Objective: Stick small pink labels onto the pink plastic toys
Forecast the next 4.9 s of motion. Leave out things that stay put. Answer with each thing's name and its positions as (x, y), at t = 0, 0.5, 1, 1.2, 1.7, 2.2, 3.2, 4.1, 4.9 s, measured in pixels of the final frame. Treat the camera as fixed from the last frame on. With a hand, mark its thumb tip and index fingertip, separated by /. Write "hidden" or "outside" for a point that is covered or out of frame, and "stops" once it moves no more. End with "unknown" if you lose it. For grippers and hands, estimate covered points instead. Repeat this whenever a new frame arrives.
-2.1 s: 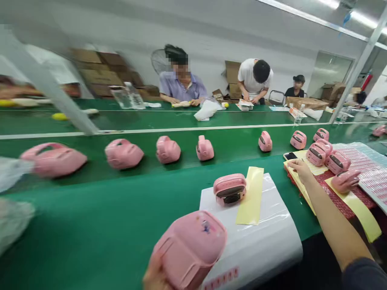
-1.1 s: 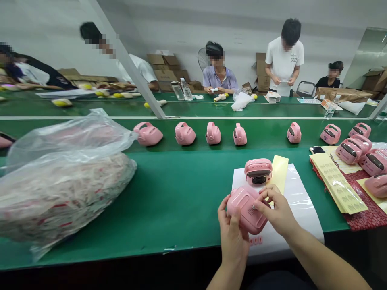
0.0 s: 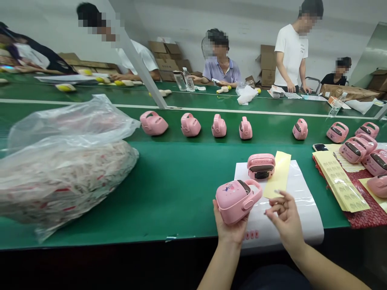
pink plastic toy with handle: (237, 201) (244, 200) (245, 201) (246, 201) (245, 200) (245, 201) (246, 201) (217, 209) (258, 228)
small pink label: (265, 212) (257, 196) (257, 196) (258, 195) (256, 195) (256, 196) (253, 196) hidden hidden
small pink label: (256, 234) (256, 234) (256, 234) (256, 234) (256, 234) (256, 234) (256, 234) (256, 234) (261, 218)
left hand: (219, 197)/(231, 186) (228, 201)/(239, 188) (234, 199)/(241, 186) (234, 199)/(240, 186) (235, 199)/(240, 187) (233, 202)/(240, 188) (235, 201)/(245, 189) (190, 215)/(201, 198) (251, 244)/(240, 210)
right hand: (267, 212)/(276, 195) (259, 193)/(271, 183) (259, 201)/(261, 196) (264, 194)/(267, 184) (261, 200)/(261, 191) (256, 193)/(267, 176) (265, 206)/(250, 196) (263, 237)/(254, 225) (261, 218)/(259, 189)

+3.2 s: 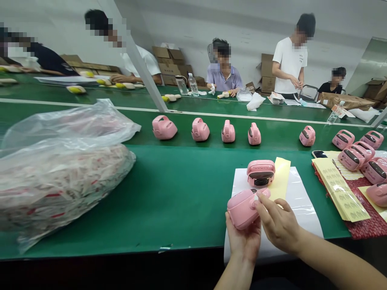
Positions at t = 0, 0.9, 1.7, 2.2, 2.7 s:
pink plastic toy with handle: (246, 209) (216, 217) (259, 238) (259, 238) (262, 238)
small pink label: (257, 245) (257, 245) (263, 228) (263, 228) (267, 225)
left hand: (235, 209)/(245, 197) (188, 223)/(200, 205) (251, 256)/(240, 219) (259, 264)/(257, 226) (265, 266)/(261, 227)
right hand: (267, 214)/(252, 204) (263, 248)/(255, 234) (262, 227)/(261, 197) (268, 228)/(264, 209) (275, 245)/(271, 228)

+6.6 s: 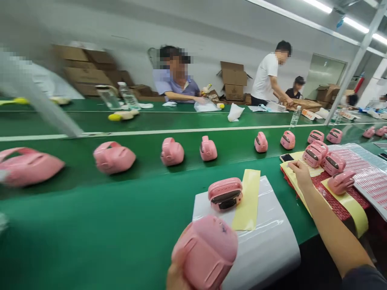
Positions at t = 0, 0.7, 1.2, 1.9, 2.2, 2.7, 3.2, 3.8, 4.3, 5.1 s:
pink plastic toy with handle: (206, 251) (213, 250) (212, 249) (187, 255) (183, 255) (201, 247) (202, 248) (181, 265) (163, 273) (220, 273)
small pink label: hidden hidden hidden outside outside (212, 242) (212, 243) hidden hidden hidden
small pink label: hidden hidden hidden outside outside outside outside outside outside (220, 260)
left hand: (186, 239)/(200, 226) (197, 243)/(191, 235) (195, 243)/(190, 236) (156, 261)/(166, 239) (150, 263)/(173, 235) (178, 256)/(194, 230) (184, 254)/(200, 228) (143, 279)/(168, 247) outside/(138, 264) outside/(211, 256)
right hand: (286, 160)/(285, 166) (221, 240)/(226, 242) (224, 239)/(221, 246) outside/(211, 286) (225, 282)/(225, 254) (215, 237)/(230, 215) (217, 249)/(211, 243) (231, 241)/(235, 213) outside/(214, 272) (223, 257)/(219, 219)

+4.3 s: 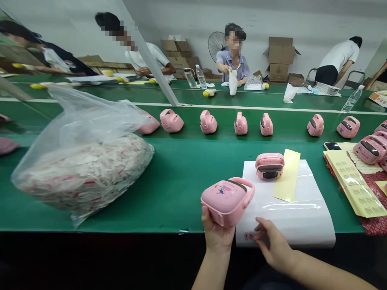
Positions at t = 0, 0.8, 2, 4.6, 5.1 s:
pink plastic toy with handle: (226, 201) (264, 218) (269, 212) (309, 122) (309, 122)
small pink label: (256, 236) (267, 209) hidden hidden hidden
left hand: (201, 206)/(211, 190) (267, 240)/(259, 203) (253, 218)/(259, 181) unknown
right hand: (260, 234)/(257, 216) (268, 209)/(267, 179) (272, 187)/(269, 175) (340, 157)/(341, 157) (341, 156)/(342, 154)

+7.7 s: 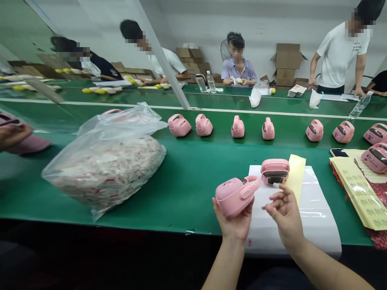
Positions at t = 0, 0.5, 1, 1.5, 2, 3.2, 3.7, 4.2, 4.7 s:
pink plastic toy with handle: (236, 196) (246, 199) (245, 198) (220, 200) (233, 201) (264, 221) stops
small pink label: (264, 208) (259, 195) (258, 193) hidden hidden hidden hidden hidden hidden
small pink label: (250, 242) hidden hidden hidden (258, 225) (270, 214) (270, 210) (269, 211) (269, 213)
left hand: (215, 196)/(231, 184) (229, 200)/(244, 185) (230, 198)/(243, 186) (196, 203)/(213, 189) (231, 215)/(214, 189) (252, 239)/(246, 203) (258, 242)/(257, 204) (266, 242)/(260, 203) (267, 242)/(263, 205)
right hand: (263, 210)/(274, 191) (260, 192)/(273, 178) (262, 193)/(268, 178) (254, 245)/(246, 230) (262, 223)/(266, 199) (273, 213)/(255, 178) (272, 210)/(261, 178) (271, 212)/(258, 178) (273, 213)/(257, 179)

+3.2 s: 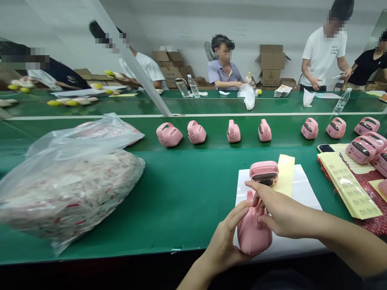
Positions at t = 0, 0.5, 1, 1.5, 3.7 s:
pink plastic toy with handle: (254, 227) (255, 225) (254, 226) (255, 228) (265, 130)
left hand: (243, 248)/(234, 211) (250, 250)/(245, 211) (257, 249)/(247, 210) (259, 249)/(250, 212) (261, 198)/(258, 170)
right hand: (262, 218)/(241, 184) (261, 215)/(247, 184) (260, 218)/(244, 184) (262, 219)/(244, 185) (255, 123)/(258, 120)

